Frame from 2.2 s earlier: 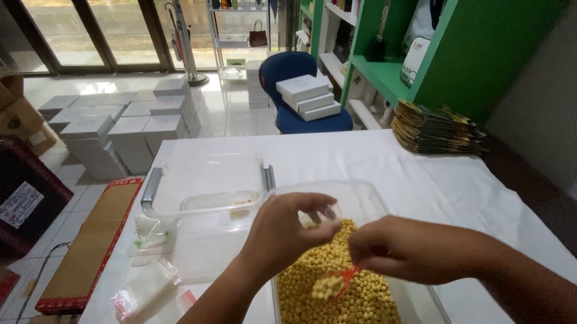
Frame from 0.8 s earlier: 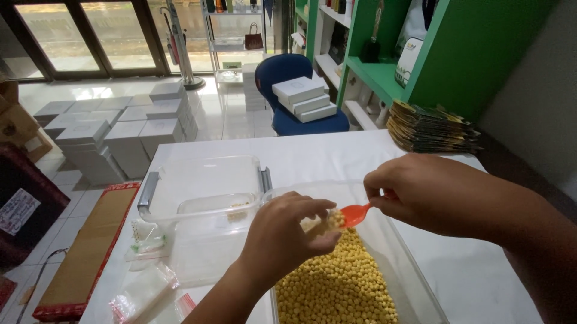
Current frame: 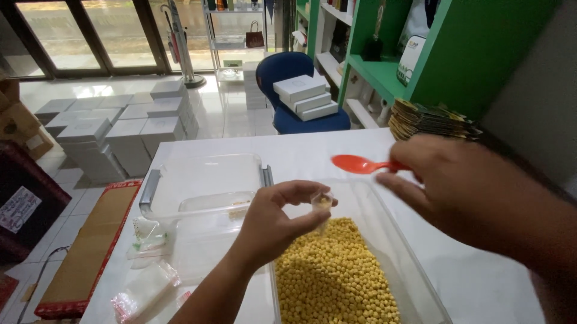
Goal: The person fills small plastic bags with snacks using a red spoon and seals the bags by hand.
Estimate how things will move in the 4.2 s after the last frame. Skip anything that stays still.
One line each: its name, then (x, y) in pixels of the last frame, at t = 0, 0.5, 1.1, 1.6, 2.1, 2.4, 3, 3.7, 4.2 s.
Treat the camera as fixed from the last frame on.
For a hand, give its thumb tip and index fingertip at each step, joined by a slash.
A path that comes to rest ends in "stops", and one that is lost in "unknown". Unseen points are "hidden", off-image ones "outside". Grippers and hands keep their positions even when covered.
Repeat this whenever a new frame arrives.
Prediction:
red plastic spoon: (373, 166) (337, 186) (351, 219) (337, 272) (376, 237) (381, 202) (386, 189) (352, 270) (352, 270)
small clear plastic bag: (322, 209) (328, 220) (311, 203) (317, 205) (316, 217) (322, 220) (325, 220) (321, 221) (326, 214)
left hand: (329, 212)/(331, 189) (345, 236)/(337, 206) (321, 204)/(323, 186) (330, 212)/(330, 193) (334, 223)/(331, 204) (338, 231)/(335, 204) (335, 226)/(334, 209) (339, 216)/(315, 218) (321, 197)/(323, 208)
right hand: (377, 181)/(394, 185) (339, 212)/(351, 227) (362, 216)/(359, 221) (346, 269)/(353, 277) (381, 239)/(396, 244) (389, 203)/(406, 212) (401, 194)/(419, 207) (327, 214)/(334, 221) (332, 197)/(336, 206)

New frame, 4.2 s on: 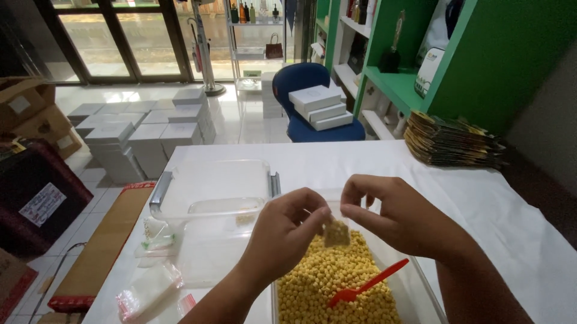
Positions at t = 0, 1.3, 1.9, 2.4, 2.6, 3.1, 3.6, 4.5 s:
small clear plastic bag: (335, 227) (229, 176) (247, 205) stops
small clear plastic bag: hidden hidden hidden outside outside (199, 258) (321, 212) (312, 239)
left hand: (330, 209)/(331, 220) (221, 159)/(223, 153) (170, 182)/(170, 175) outside outside (175, 273)/(204, 241) (326, 209)/(330, 155) (310, 231)/(319, 204)
right hand: (341, 209)/(345, 218) (318, 254)/(325, 253) (317, 259)/(329, 258) (319, 259)/(330, 260) (317, 258)/(329, 261) (317, 258)/(327, 254) (332, 218)/(333, 226) (318, 230)/(313, 232)

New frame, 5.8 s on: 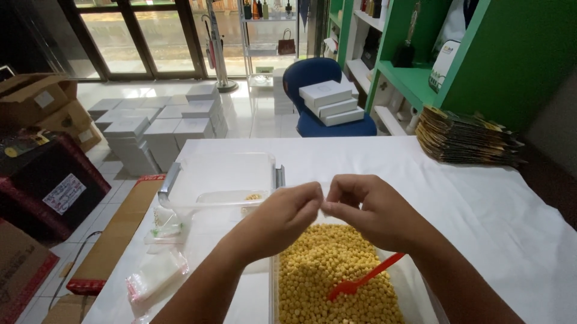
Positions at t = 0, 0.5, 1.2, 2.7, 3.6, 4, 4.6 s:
red plastic spoon: (364, 279) (364, 279) (364, 279) (360, 286) (372, 256) (400, 213) (395, 212)
small clear plastic bag: (322, 203) (330, 207) (323, 197) (342, 217) (331, 216) (337, 222) (337, 225)
left hand: (316, 197)/(329, 206) (327, 217)/(316, 231) (332, 209)/(337, 182) (361, 235)/(362, 209) (348, 227)/(345, 208) (357, 238)/(350, 214) (355, 243)/(350, 214)
right hand: (325, 208)/(331, 215) (333, 208)/(336, 219) (331, 201)/(326, 204) (380, 286)/(372, 288) (378, 255)/(393, 262) (406, 208)/(422, 222) (401, 206)/(421, 220)

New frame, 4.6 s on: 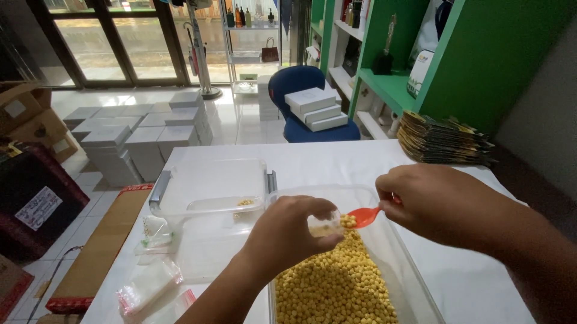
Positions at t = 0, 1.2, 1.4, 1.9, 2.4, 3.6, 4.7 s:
red plastic spoon: (378, 210) (349, 269) (371, 242) (377, 208) (375, 209) (333, 292) (363, 202)
small clear plastic bag: (325, 224) (322, 224) (322, 224) (322, 224) (323, 225) (303, 203) (319, 219)
left hand: (342, 241)/(337, 213) (338, 235)/(337, 216) (337, 237)/(336, 220) (340, 236)/(336, 216) (341, 239)/(337, 216) (310, 197)/(316, 180) (333, 230)/(329, 212)
right hand: (383, 204)/(402, 215) (358, 264)/(368, 272) (376, 238)/(393, 246) (385, 205)/(392, 211) (382, 204)/(391, 214) (345, 280)/(352, 285) (370, 202)/(384, 204)

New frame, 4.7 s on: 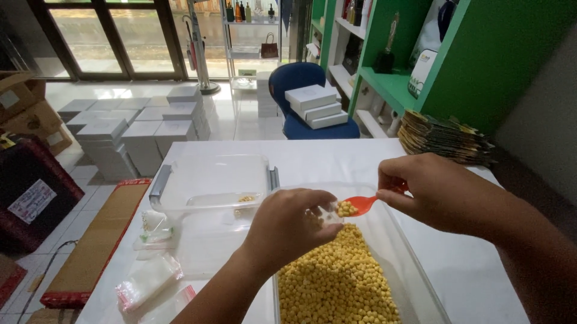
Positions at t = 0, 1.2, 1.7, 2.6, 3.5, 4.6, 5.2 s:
red plastic spoon: (372, 199) (377, 199) (342, 288) stops
small clear plastic bag: (326, 215) (319, 217) (323, 227) (328, 214) (319, 209) (232, 175) (245, 188)
left hand: (340, 226)/(336, 208) (339, 219)/(337, 208) (345, 217)/(319, 213) (323, 198)/(323, 196) (323, 196)/(319, 201) (231, 158)/(225, 144) (206, 213)/(204, 220)
right hand: (378, 199)/(392, 202) (380, 199)/(396, 206) (333, 243)/(344, 221) (332, 194)/(338, 202) (331, 199)/(333, 206) (315, 248)/(322, 245) (314, 253)/(325, 248)

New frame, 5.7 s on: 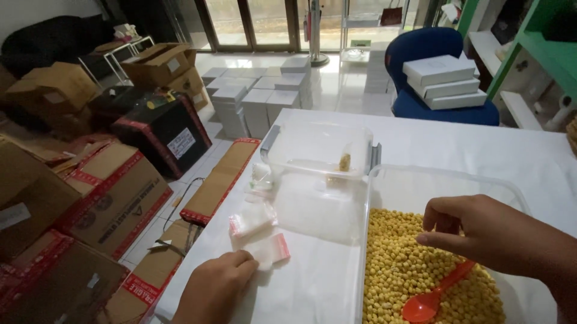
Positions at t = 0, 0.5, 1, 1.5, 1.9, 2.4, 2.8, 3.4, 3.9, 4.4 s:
small clear plastic bag: (263, 252) (257, 260) (315, 202) (436, 168) (453, 180) (445, 176) (445, 187) (439, 178) (442, 176) (445, 177)
left hand: (241, 280)/(248, 274) (250, 268)/(252, 261) (326, 200)/(318, 200) (440, 144)/(407, 108) (465, 172)/(446, 192) (456, 171)/(447, 174) (450, 187)/(443, 194) (467, 193)/(475, 151) stops
right hand: (415, 239)/(429, 247) (416, 240)/(431, 247) (411, 245)/(437, 239) (450, 165)/(448, 178) (443, 180)/(447, 189) (440, 177)/(445, 188) (449, 176)/(445, 195) (457, 172)/(452, 195) (468, 163)/(470, 189) (462, 165)/(464, 187)

